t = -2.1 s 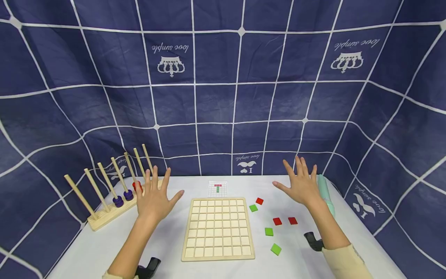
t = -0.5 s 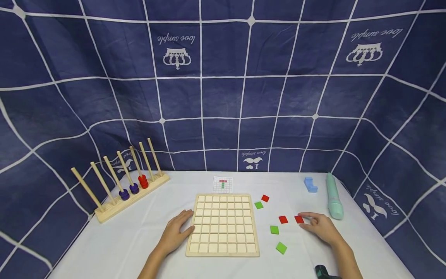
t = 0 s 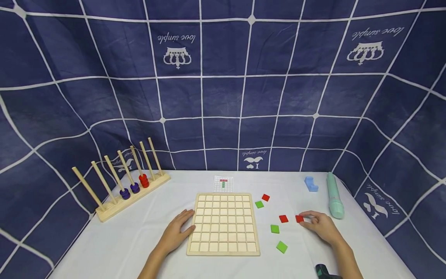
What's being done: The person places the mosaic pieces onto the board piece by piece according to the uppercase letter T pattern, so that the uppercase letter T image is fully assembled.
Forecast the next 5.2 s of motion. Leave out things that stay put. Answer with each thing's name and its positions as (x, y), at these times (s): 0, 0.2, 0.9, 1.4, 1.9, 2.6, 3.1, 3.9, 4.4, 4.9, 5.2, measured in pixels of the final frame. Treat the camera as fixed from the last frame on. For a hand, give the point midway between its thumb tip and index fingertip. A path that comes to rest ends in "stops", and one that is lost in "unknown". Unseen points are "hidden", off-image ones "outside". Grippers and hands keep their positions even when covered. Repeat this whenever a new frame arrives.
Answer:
red square mosaic tile: (300, 219) (298, 218) (260, 212) (233, 207) (232, 203) stops
red square mosaic tile: (266, 198) (266, 198) (266, 198) (266, 198) (266, 198) (266, 198) (266, 198) (266, 198) (265, 197) (264, 196) (250, 197)
right hand: (300, 222) (299, 221) (259, 217) (230, 210) (229, 206) (229, 206) (238, 202) (264, 199) (266, 200) (264, 199) (249, 199)

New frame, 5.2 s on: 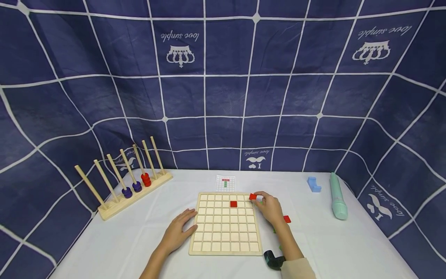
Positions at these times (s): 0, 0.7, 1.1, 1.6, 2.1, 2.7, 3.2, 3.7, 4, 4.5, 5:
red square mosaic tile: (253, 197) (229, 206) (227, 205) stops
right hand: (252, 200) (227, 209) (225, 207) (224, 206) (223, 206) (230, 207) (248, 210) (284, 218) (288, 220) stops

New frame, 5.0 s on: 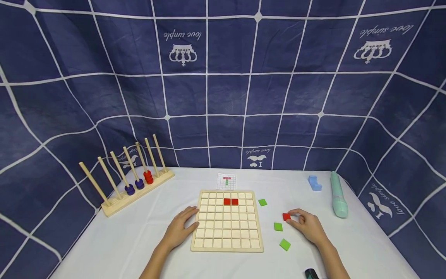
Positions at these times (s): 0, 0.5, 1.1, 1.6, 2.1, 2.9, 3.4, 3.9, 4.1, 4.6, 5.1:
red square mosaic tile: (286, 216) (263, 216) (230, 207) (220, 198) stops
right hand: (287, 221) (262, 220) (227, 211) (217, 201) (217, 203) (222, 205) (245, 201) (258, 201) (259, 202) (259, 204) (261, 206)

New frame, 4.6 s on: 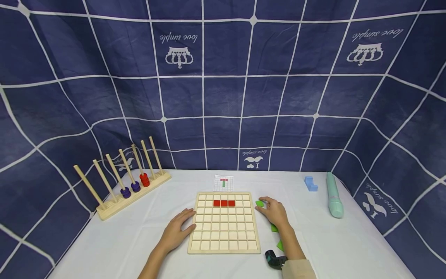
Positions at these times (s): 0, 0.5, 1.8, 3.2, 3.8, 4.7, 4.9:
green square mosaic tile: (260, 204) (259, 204) (228, 208) (224, 210) stops
right hand: (256, 206) (258, 207) (225, 212) (221, 212) (231, 215) (276, 227) (276, 229)

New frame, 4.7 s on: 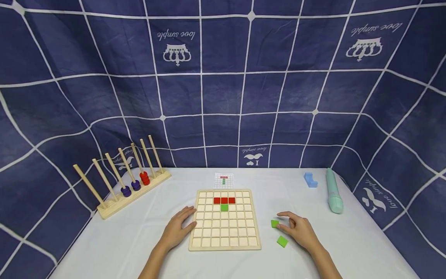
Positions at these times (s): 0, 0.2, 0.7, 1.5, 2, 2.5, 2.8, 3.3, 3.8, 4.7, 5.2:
green square mosaic tile: (275, 223) (275, 223) (273, 222) (271, 221) (245, 218) (225, 214) stops

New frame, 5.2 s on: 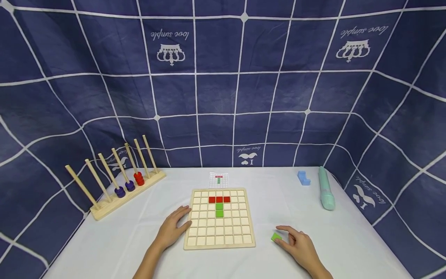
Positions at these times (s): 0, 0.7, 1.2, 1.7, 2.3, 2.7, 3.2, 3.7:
green square mosaic tile: (277, 237) (276, 238) (276, 237) (271, 233) (243, 225) (224, 219) (220, 220) hidden
right hand: (276, 239) (275, 243) (276, 242) (270, 238) (240, 229) (220, 223) (216, 223) unknown

